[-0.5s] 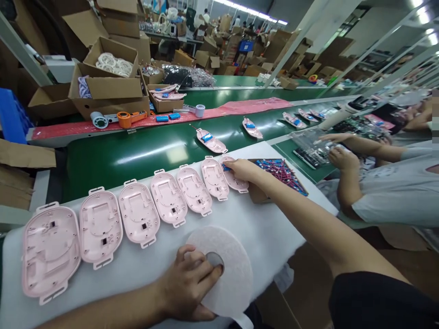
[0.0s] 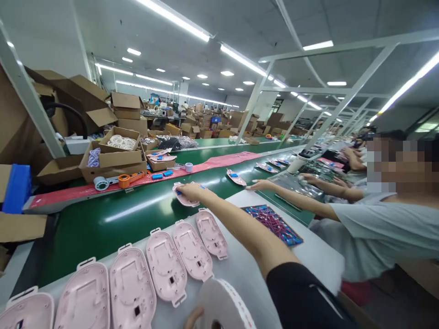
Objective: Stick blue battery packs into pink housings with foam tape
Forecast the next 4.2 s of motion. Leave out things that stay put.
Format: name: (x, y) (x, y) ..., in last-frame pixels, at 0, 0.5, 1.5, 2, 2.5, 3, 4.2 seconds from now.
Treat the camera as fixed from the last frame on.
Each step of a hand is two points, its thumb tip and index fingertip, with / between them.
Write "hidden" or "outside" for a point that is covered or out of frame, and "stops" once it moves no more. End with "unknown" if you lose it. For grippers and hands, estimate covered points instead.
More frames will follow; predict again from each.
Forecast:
white foam tape roll: hidden hidden (226, 325) (225, 322) (213, 306) outside hidden
right hand: (182, 197)/(178, 192) (202, 227)/(199, 233) outside outside outside (267, 246)/(262, 247) (276, 217)/(266, 213)

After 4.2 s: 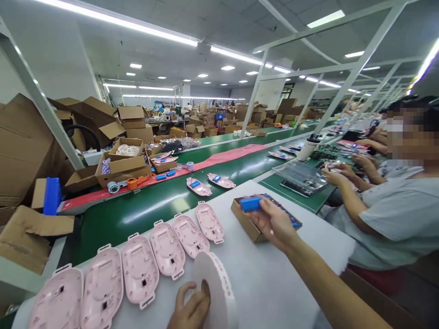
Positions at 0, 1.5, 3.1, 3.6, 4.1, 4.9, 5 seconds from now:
white foam tape roll: hidden outside hidden (201, 293) (190, 283) (210, 311) (209, 309)
blue battery pack: (251, 204) (300, 240) (178, 188) (194, 188) stops
blue battery pack: hidden hidden hidden hidden hidden (245, 202) (251, 192)
pink plastic housing: (209, 222) (209, 222) (184, 193) (198, 192) stops
right hand: (258, 201)/(253, 199) (293, 246)/(296, 236) (182, 193)/(176, 187) (238, 321)/outside outside (245, 202)/(244, 199) (254, 194)/(252, 192)

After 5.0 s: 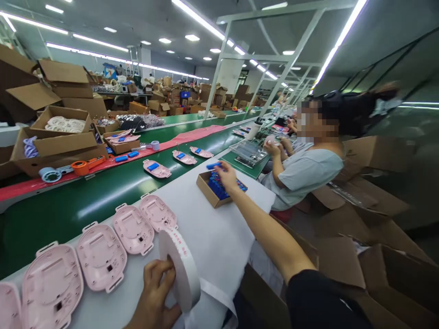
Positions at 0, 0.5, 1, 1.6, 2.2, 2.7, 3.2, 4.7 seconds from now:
white foam tape roll: (179, 269) (178, 261) (180, 262) (182, 258) (179, 256) (190, 281) (187, 273) (175, 251)
blue battery pack: (213, 165) (186, 197) (180, 201) (219, 228) (210, 246) (199, 191) (152, 208) (153, 163)
left hand: (174, 287)/(179, 269) (173, 286)/(179, 267) (173, 284)/(179, 265) (173, 276)/(183, 260) (176, 274)/(184, 261) (199, 324)/(194, 282) (193, 316)/(187, 273) (174, 272)/(174, 246)
right hand: (215, 167)/(214, 166) (213, 203)/(209, 196) (176, 202)/(180, 195) (224, 233)/(217, 219) (209, 263)/(204, 240) (200, 199)/(202, 185) (160, 209)/(154, 210) outside

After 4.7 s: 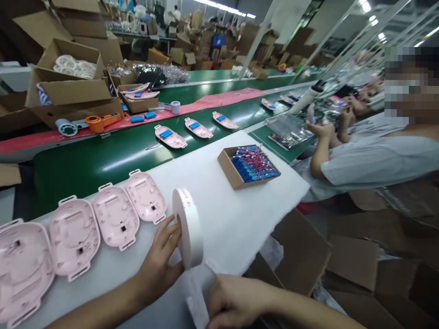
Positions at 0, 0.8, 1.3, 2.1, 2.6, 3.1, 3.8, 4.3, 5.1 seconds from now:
white foam tape roll: (187, 228) hidden hidden (188, 230) (186, 234) (191, 240) (197, 249) (198, 243) (195, 247)
blue battery pack: hidden (243, 142) (222, 188) (226, 213) (220, 224) (225, 169) (131, 187) (133, 191) (153, 247)
pink plastic housing: (146, 196) (146, 196) (146, 196) (146, 196) (146, 196) (146, 196) (146, 196) (151, 199) (171, 261)
right hand: (215, 328)/outside (247, 143)/(245, 140) (224, 194)/(218, 182) (228, 220)/(220, 203) (218, 227)/(212, 212) (230, 168)/(226, 160) (144, 189)/(138, 189) (149, 191)/(136, 189) (181, 244)/(158, 239)

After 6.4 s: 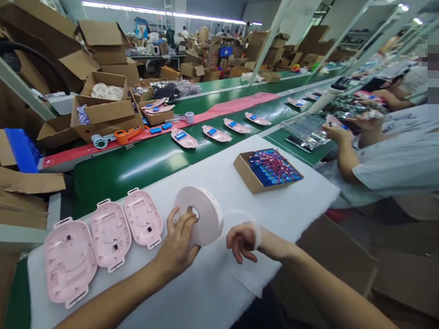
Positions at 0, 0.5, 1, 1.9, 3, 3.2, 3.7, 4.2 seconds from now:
white foam tape roll: (198, 216) (193, 210) (210, 233) (205, 226) (215, 243) (211, 244) (208, 244) (196, 218)
blue battery pack: hidden hidden (260, 161) (261, 222) (183, 182) (138, 205) (135, 212) (169, 146)
pink plastic housing: (143, 218) (143, 218) (143, 218) (143, 218) (143, 218) (143, 218) (150, 219) (174, 150)
left hand: (191, 239)/(198, 220) (198, 237)/(192, 215) (199, 249)/(209, 236) (196, 242)/(209, 229) (217, 277)/(218, 245) (216, 275)/(213, 242) (214, 272)/(212, 241) (200, 244)/(196, 220)
right hand: (245, 231)/(230, 248) (261, 327)/(242, 324) (257, 165)/(256, 160) (259, 223)/(252, 214) (186, 190)/(186, 172) (149, 208)/(139, 204) (148, 207)/(145, 210) (179, 155)/(177, 151)

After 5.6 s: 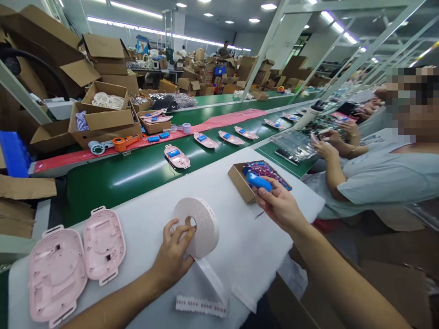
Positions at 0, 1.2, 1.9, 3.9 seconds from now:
white foam tape roll: (195, 227) (188, 227) (201, 247) hidden
blue battery pack: (259, 183) (223, 223) (153, 201) (151, 163)
pink plastic housing: (57, 274) (57, 274) (57, 274) (103, 229)
left hand: (183, 248)/(195, 229) (191, 246)/(194, 227) (205, 276)/(206, 246) unknown
right hand: (259, 187)/(260, 178) (220, 230)/(220, 212) (158, 216)/(151, 196) (125, 244)/(124, 232)

